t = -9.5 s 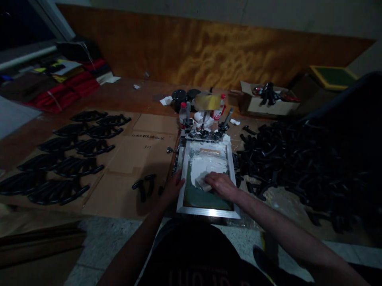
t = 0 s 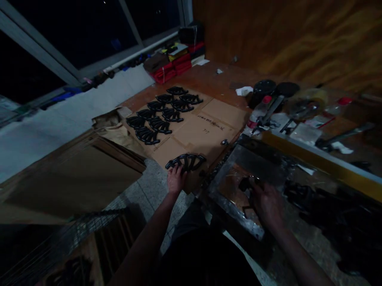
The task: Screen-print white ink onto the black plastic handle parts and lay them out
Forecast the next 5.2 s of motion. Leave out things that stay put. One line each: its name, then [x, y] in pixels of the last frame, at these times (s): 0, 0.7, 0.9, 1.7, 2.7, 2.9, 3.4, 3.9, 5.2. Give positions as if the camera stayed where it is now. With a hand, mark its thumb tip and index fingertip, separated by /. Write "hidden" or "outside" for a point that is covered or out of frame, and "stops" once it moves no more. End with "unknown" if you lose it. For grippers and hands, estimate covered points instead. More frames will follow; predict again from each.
screen-printing frame with yellow edge: [328, 159] [328, 159] [328, 159] [328, 159] [328, 159] [328, 159] [328, 159] [328, 159] [253, 193]
ink-covered squeegee: [303, 138] [303, 138] [303, 138] [303, 138] [303, 138] [303, 138] [303, 138] [303, 138] [270, 168]
bunch of black plastic handles: [186, 162] [187, 153] [189, 147] [189, 147] [211, 102] stops
black plastic handle: [248, 185] [253, 191] stops
left hand: [185, 172]/[182, 165] [186, 159]/[186, 156] [186, 151]/[188, 147] [193, 161]/[193, 152] [215, 109]/[214, 106] [212, 110]/[212, 105] [203, 133]/[206, 130] [207, 163]/[209, 159] [227, 179]/[228, 170]
right hand: [253, 189]/[249, 183] [196, 161]/[196, 161] [196, 156]/[196, 155] [194, 160]/[193, 161] [199, 156]/[197, 149] [200, 156]/[197, 148] [193, 153]/[196, 146] unknown

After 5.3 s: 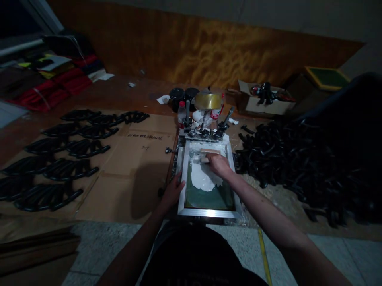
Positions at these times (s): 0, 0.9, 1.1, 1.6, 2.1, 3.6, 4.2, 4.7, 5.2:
screen-printing frame with yellow edge: [208, 177] [211, 177] [213, 168] [216, 147] [216, 147] [208, 176] [209, 177] [229, 145] [223, 143]
ink-covered squeegee: [206, 158] [209, 129] [209, 129] [209, 129] [209, 129] [210, 181] [211, 126] stops
black plastic handle: [206, 176] [206, 176] [206, 176] [185, 183] [152, 177] stops
black plastic handle: hidden hidden hidden hidden [233, 170] hidden hidden [203, 175] [141, 178]
left hand: [183, 181]/[182, 172] [181, 172]/[181, 167] unknown
right hand: [209, 164]/[206, 162] [218, 144]/[218, 134] [239, 143]/[239, 147] [201, 184]/[200, 183] [237, 170]/[233, 168] [214, 183]/[208, 184] [211, 151]/[209, 136] [210, 178]/[211, 175] [231, 172]/[226, 169]

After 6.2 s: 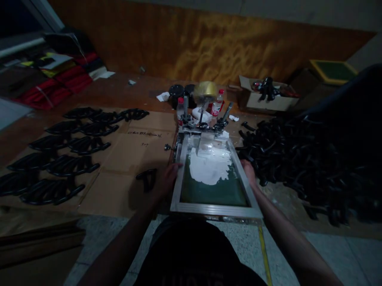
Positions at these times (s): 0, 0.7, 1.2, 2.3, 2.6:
screen-printing frame with yellow edge: [212, 171] [207, 172] [210, 173] [229, 141] [229, 141]
ink-covered squeegee: [208, 145] [202, 173] [211, 124] stops
left hand: [176, 167]/[182, 165] [182, 177]/[180, 170] [179, 170]/[179, 164] unknown
right hand: [233, 163]/[229, 163] [207, 179]/[204, 179] [215, 144]/[215, 132] [215, 168]/[213, 167] [247, 162]/[251, 158]

